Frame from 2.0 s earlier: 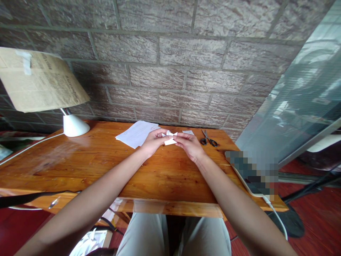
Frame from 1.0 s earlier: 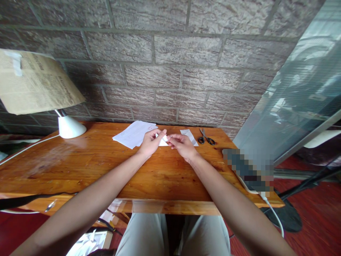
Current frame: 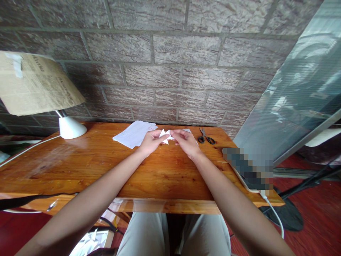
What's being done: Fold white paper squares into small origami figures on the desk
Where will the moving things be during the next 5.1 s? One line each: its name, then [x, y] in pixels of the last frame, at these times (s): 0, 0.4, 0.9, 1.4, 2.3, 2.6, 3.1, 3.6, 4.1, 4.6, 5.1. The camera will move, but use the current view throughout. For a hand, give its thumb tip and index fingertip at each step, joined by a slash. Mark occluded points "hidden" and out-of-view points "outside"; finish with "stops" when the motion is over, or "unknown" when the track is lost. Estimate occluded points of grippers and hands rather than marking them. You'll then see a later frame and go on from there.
left hand: [171, 136]/[169, 137] [171, 137]/[172, 136] [169, 134]/[168, 132] [168, 134]/[167, 131] [168, 137]/[167, 130] [169, 137]/[169, 131] [168, 138]/[168, 132] [167, 133]/[165, 128] [167, 132]/[165, 129] [169, 136]/[170, 131] [170, 137]/[171, 132]
right hand: [170, 132]/[169, 133] [172, 131]/[171, 134] [169, 136]/[171, 134] [169, 140]/[167, 137] [169, 134]/[171, 133] [169, 134]/[169, 135] [168, 136]/[168, 134] [167, 135]/[168, 133] [169, 138]/[166, 133] [169, 136]/[168, 136] [169, 134]/[169, 134]

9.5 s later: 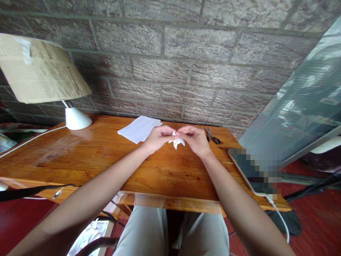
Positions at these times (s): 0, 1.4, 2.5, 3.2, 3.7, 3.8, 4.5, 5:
white folded paper origami figure: [176, 140] [177, 140] [168, 133] [174, 133] stops
left hand: [179, 138]/[177, 134] [177, 135]/[176, 132] [169, 129]/[169, 128] [176, 134]/[175, 127] [173, 131]/[171, 122] [174, 136]/[175, 123] [175, 132]/[176, 127] [176, 132]/[177, 129]
right hand: [176, 133]/[178, 132] [177, 133]/[179, 132] [174, 137]/[173, 136] [181, 130]/[182, 124] [181, 130]/[180, 130] [181, 130]/[179, 129] [178, 131]/[176, 129] [178, 132]/[176, 132]

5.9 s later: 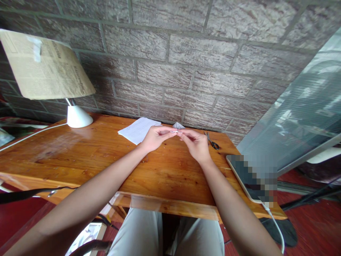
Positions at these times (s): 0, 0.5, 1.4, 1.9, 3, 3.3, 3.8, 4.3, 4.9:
white folded paper origami figure: [178, 129] [176, 128] [176, 132] [176, 136] [173, 133] stops

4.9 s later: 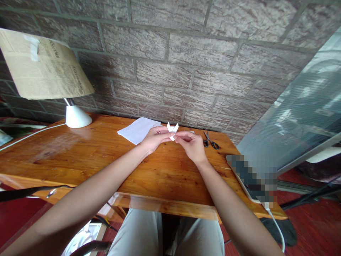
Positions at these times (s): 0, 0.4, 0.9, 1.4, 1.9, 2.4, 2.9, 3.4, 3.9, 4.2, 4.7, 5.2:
white folded paper origami figure: [173, 131] [174, 133] [173, 132] [177, 129] [173, 131] [172, 131] [173, 134] [174, 136] [174, 136] [173, 139] [171, 137] [170, 137]

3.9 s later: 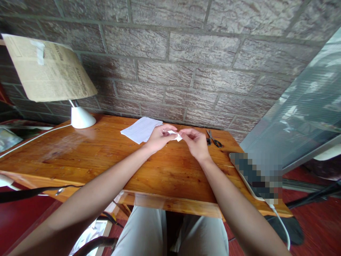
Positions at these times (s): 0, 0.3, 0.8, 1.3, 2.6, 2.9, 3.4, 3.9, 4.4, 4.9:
right hand: [180, 133]/[180, 132] [179, 135]/[179, 133] [175, 138]/[178, 134] [177, 138]/[176, 137] [175, 139]/[175, 139] [178, 133]/[180, 132] [177, 136]/[177, 137] [177, 138]/[178, 136] stops

